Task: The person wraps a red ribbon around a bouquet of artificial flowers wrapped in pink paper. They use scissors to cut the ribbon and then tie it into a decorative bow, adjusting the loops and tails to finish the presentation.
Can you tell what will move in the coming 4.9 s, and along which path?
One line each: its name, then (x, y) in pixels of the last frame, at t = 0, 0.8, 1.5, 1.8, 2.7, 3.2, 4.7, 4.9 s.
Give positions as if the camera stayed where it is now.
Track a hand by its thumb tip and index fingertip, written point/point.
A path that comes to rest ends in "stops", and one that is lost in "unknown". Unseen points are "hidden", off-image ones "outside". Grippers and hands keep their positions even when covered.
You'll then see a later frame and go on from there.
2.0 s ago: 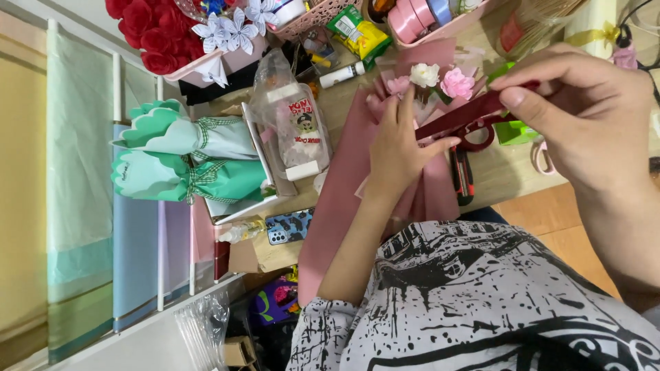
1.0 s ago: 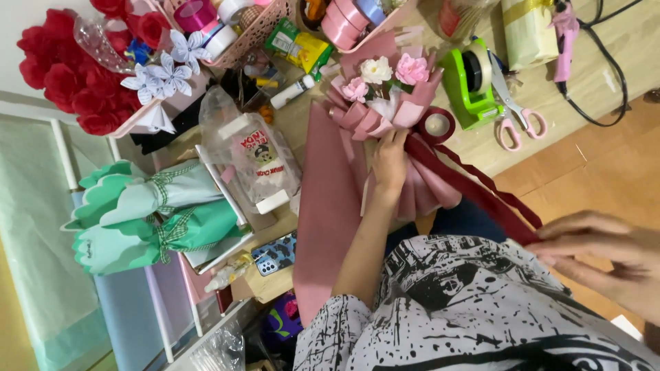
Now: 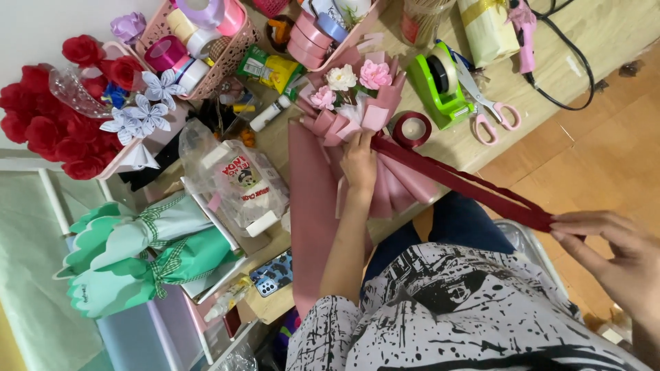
dark red satin ribbon: (469, 185) (446, 136) (474, 78) (491, 68) (538, 33) (537, 81) (501, 102) (505, 102)
pink-handled scissors: (484, 105) (484, 105) (484, 105) (484, 105) (484, 105) (484, 105) (470, 111) (511, 135)
left hand: (366, 149)/(372, 134) (448, 156)/(451, 80) (469, 79)/(472, 66) (479, 72)/(488, 51) (519, 47)/(521, 47) (523, 94)/(523, 93) (498, 102)/(484, 80) (501, 106)/(506, 89)
right hand: (556, 236)/(556, 231) (478, 134)/(464, 131) (500, 71)/(481, 54) (537, 40)/(508, 15) outside (542, 93)/(557, 43) (472, 128)/(486, 105) (525, 144)/(521, 136)

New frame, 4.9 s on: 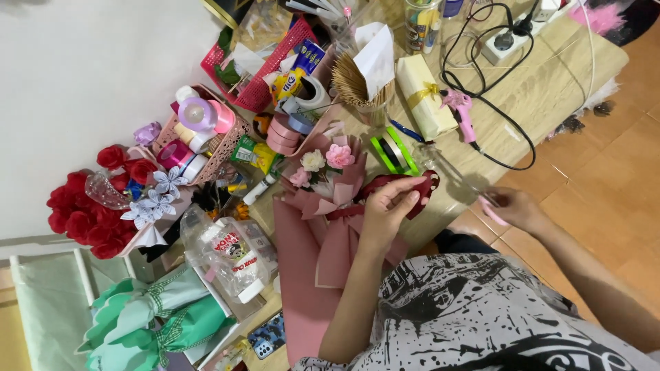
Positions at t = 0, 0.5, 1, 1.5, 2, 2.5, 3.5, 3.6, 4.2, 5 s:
dark red satin ribbon: (423, 190) (437, 193) (438, 204) (439, 202) (426, 233) (445, 227) (463, 222) (461, 224) (465, 222) (389, 186)
pink-handled scissors: (474, 193) (510, 256) (494, 249) (490, 248) (499, 254) (508, 255) (515, 247) (506, 247) (511, 242) (485, 194)
left hand: (419, 194)/(423, 178) (435, 201)/(436, 176) (435, 209)/(406, 160) (435, 211)/(412, 161) (444, 220)/(445, 164) (455, 221)/(461, 209) (477, 216)/(478, 210) (474, 218)/(474, 215) (481, 216)/(480, 215) (386, 169)/(388, 160)
right hand: (482, 203)/(481, 194) (549, 287)/(500, 263) (503, 275)/(481, 257) (498, 273)/(479, 257) (519, 281)/(485, 256) (508, 249)/(495, 265) (512, 239)/(494, 262) (506, 242)/(492, 258) (501, 228)/(485, 256) (487, 207)/(500, 199)

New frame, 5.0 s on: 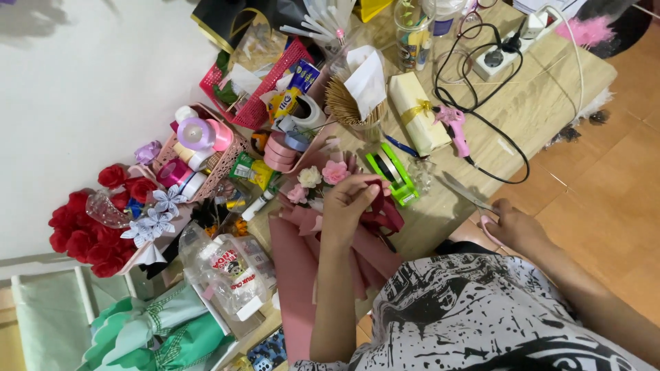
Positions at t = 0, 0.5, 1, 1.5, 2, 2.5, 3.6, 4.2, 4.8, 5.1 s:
dark red satin ribbon: (382, 203) (330, 196) (303, 217) (283, 255) (286, 248) (269, 240) (293, 204) (332, 235) (377, 237) (375, 231)
pink-handled scissors: (481, 206) (460, 190) (448, 192) (440, 202) stops
left hand: (377, 187)/(380, 178) (327, 176)/(324, 162) (310, 188)/(304, 172) (303, 215)/(313, 205) (305, 216)/(311, 203) (285, 207)/(284, 195) (292, 225)/(292, 213) (346, 237)/(326, 225) stops
right hand: (482, 219)/(496, 210) (449, 215)/(467, 206) (442, 210)/(461, 207) (352, 212)/(347, 201) (378, 192)/(366, 177) (414, 160)/(403, 144) (292, 184)/(297, 182) (367, 224)/(359, 212) (366, 208)/(366, 205) (363, 220)/(362, 217)

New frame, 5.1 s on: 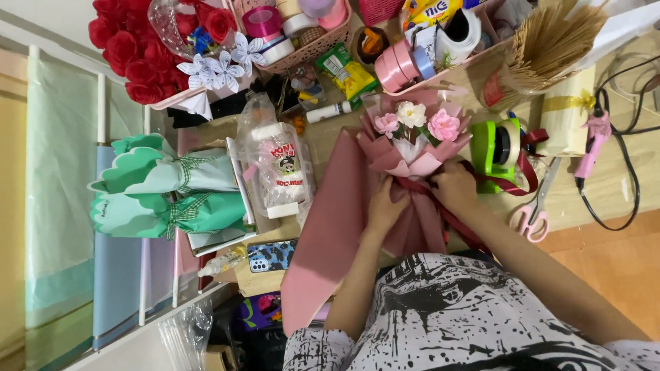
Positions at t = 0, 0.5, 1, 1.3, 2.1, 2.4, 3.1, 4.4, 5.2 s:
dark red satin ribbon: (438, 201) (436, 190) (443, 188) (458, 180) (458, 176) (451, 167) (472, 107) (458, 124) (467, 119)
left hand: (411, 194)/(394, 172) (407, 193)/(393, 175) (414, 192)/(415, 183) (445, 203)/(455, 183) (391, 172)/(409, 148) (401, 164)/(418, 138) (441, 131)/(455, 119) (433, 127)/(468, 82) (454, 130)/(442, 91)
right hand: (434, 184)/(433, 181) (432, 177)/(433, 177) (457, 178)/(454, 166) (475, 182)/(461, 161) (493, 174)/(483, 164) (487, 172)/(475, 163) (492, 152)/(486, 154) (467, 149)/(462, 131) (481, 123)/(478, 136)

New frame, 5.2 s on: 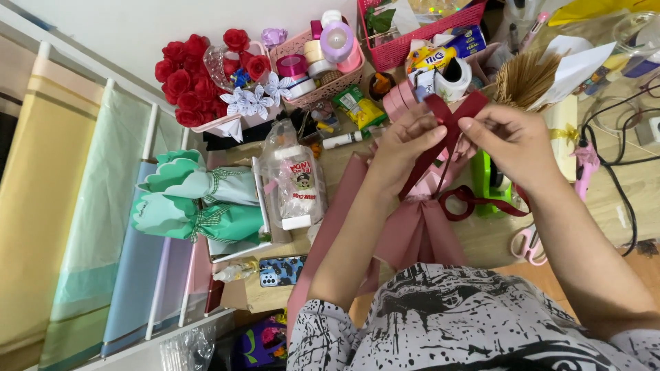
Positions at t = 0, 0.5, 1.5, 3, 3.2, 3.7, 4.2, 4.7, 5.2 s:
dark red satin ribbon: (450, 124) (456, 125) (446, 141) (428, 190) (427, 194) (423, 197) stops
left hand: (442, 135)/(433, 108) (447, 131)/(443, 116) (448, 133)/(442, 124) (313, 184)/(312, 183) (300, 195)/(297, 192) (357, 194)/(356, 191) (402, 197)/(393, 200) (374, 199)/(378, 195) (400, 194)/(390, 193)
right hand: (461, 126)/(460, 138) (467, 112)/(469, 129) (449, 156)/(450, 139) (603, 157)/(607, 164) (606, 165)/(608, 171) (499, 192)/(504, 182) (435, 199)/(437, 194) (447, 198)/(449, 196) (438, 199)/(442, 197)

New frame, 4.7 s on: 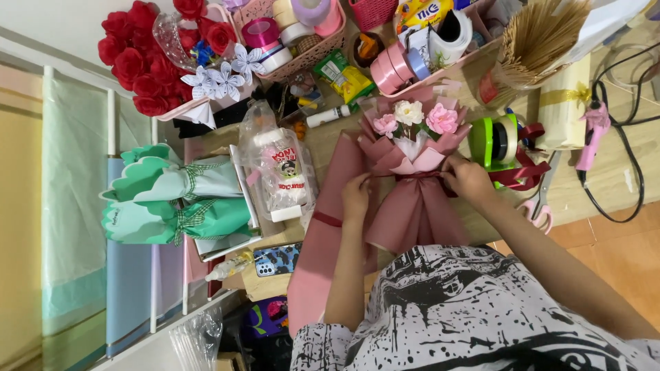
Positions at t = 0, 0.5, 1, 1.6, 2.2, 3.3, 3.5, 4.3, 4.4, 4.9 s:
dark red satin ribbon: (415, 175) (416, 177) (413, 174) (414, 176) (417, 176) (417, 197) (430, 179) (438, 190) (441, 185) (401, 188)
flower bouquet wrapped in pink paper: (415, 175) (415, 175) (415, 175) (413, 175) (414, 175) (391, 182) (414, 180) (416, 187) (415, 181) (391, 187)
left hand: (366, 179)/(369, 173) (393, 173)/(382, 171) (375, 176)/(374, 178) (403, 176)/(388, 179) (394, 178)/(389, 179) (393, 195)/(382, 177) (388, 186)/(376, 168) (392, 182)/(381, 171) (391, 181)/(380, 171) (377, 196)/(372, 194)
right hand: (444, 173)/(446, 170) (433, 176)/(438, 173) (438, 170)/(442, 169) (431, 176)/(437, 174) (432, 177)/(437, 177) (420, 216)/(422, 213) (422, 232)/(420, 229) (439, 226)/(457, 171) (446, 223)/(466, 168) (412, 193)/(414, 187)

